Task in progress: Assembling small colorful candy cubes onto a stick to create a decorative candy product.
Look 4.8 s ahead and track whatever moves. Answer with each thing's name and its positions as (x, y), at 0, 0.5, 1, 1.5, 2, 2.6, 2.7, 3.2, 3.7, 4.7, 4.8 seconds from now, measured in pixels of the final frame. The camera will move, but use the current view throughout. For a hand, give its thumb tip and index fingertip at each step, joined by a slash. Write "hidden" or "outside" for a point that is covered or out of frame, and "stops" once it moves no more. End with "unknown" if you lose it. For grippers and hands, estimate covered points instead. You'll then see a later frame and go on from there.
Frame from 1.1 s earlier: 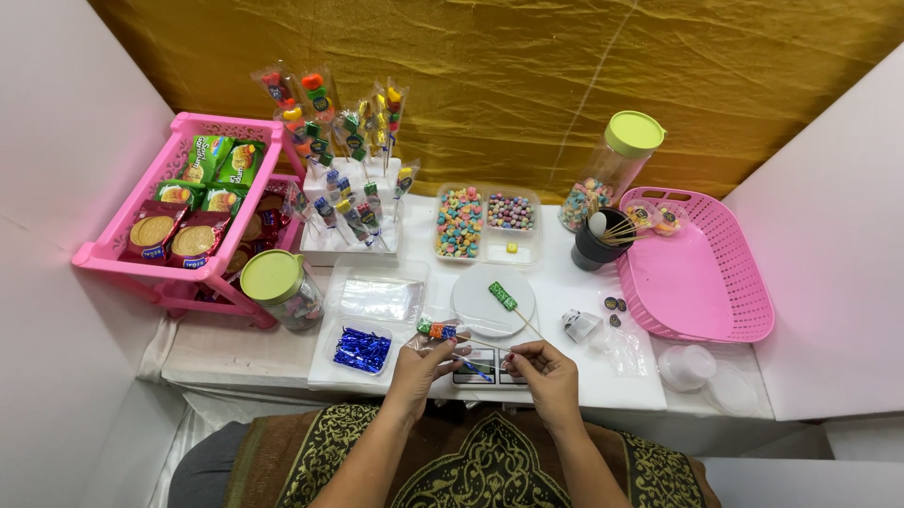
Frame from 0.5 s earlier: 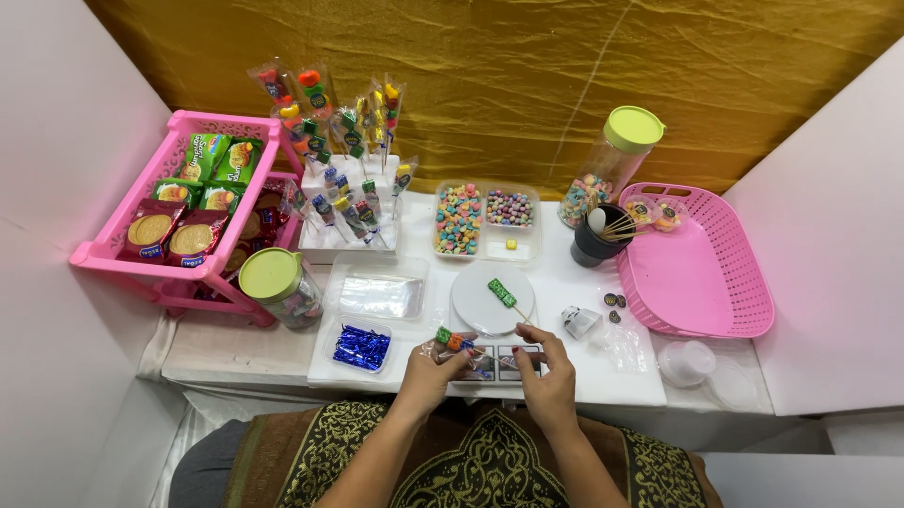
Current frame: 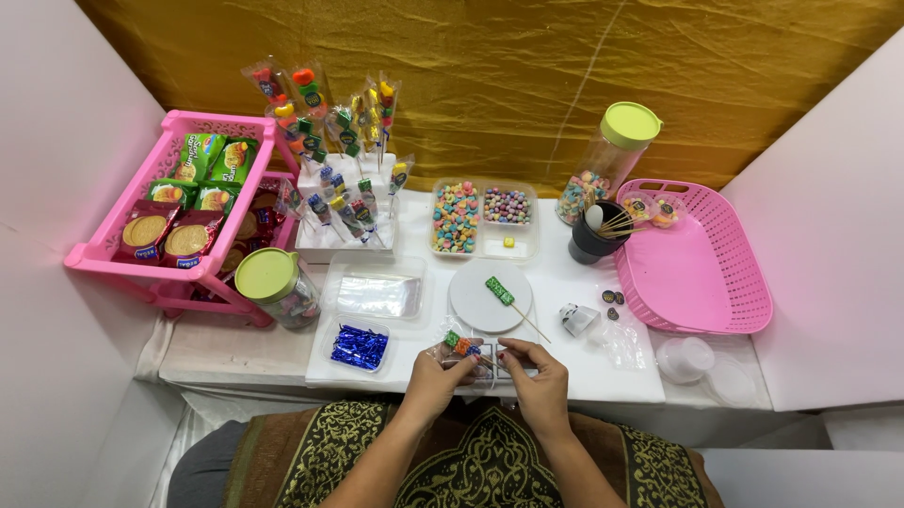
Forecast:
plastic-wrapped green, orange and blue candy skewer: (465, 347) (462, 345) (463, 344) (452, 344) (456, 344) (451, 341) (451, 341) (456, 343) (468, 338) (476, 327) (475, 329)
left hand: (479, 359)/(478, 354) (475, 357)/(478, 339) (475, 353)/(480, 341) (465, 345)/(467, 344) (467, 347)/(471, 343) (464, 346)/(465, 343) (462, 345)/(463, 345) (466, 349)/(471, 339) (480, 355)/(476, 340) stops
right hand: (502, 356)/(501, 339) (506, 356)/(499, 338) (495, 362)/(494, 341) (490, 365)/(490, 339) (494, 360)/(490, 340) (492, 367)/(482, 346) (491, 367)/(480, 345) (482, 370)/(479, 359) (490, 366)/(486, 357) (493, 364)/(487, 349) (492, 366)/(486, 349)

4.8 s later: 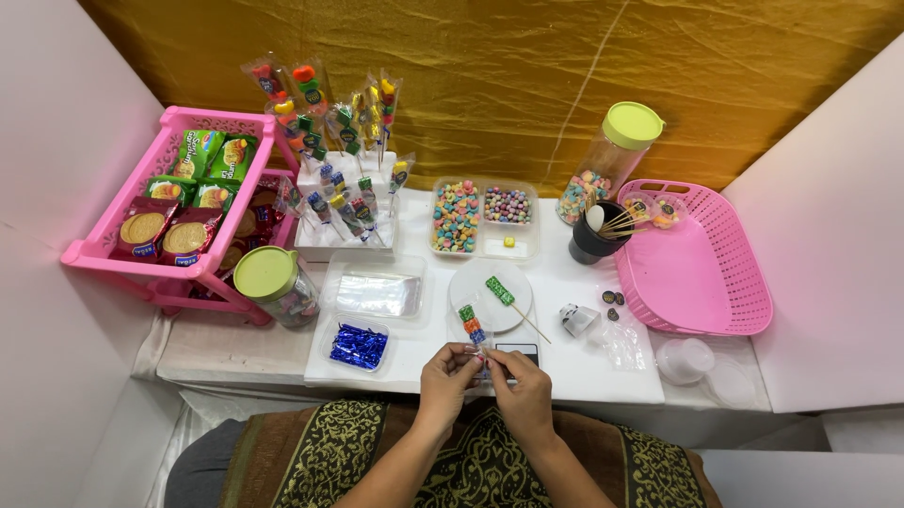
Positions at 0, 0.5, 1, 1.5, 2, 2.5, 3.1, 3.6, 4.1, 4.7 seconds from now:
plastic-wrapped green, orange and blue candy skewer: (473, 327) (470, 334) (466, 338) (473, 338) (469, 342) (466, 346) (476, 337) (483, 331) (459, 352) (458, 352)
blue metallic twist tie: hidden hidden hidden hidden (478, 372) (478, 372) (477, 370) (479, 357) (482, 344) (480, 356)
left hand: (481, 358)/(477, 351) (478, 360)/(476, 355) (479, 362)/(479, 359) (474, 362)/(485, 357) (445, 337)/(463, 344) (455, 341)/(460, 340) (466, 371)/(469, 355) (467, 387)/(464, 381) (469, 368)/(471, 358) (471, 367)/(473, 357)
right hand: (490, 364)/(484, 348) (488, 364)/(481, 351) (489, 366)/(484, 346) (495, 364)/(491, 352) (500, 362)/(492, 354) (499, 361)/(491, 349) (506, 358)/(497, 345) (512, 354)/(505, 341) (491, 365)/(482, 357) (491, 366)/(485, 353)

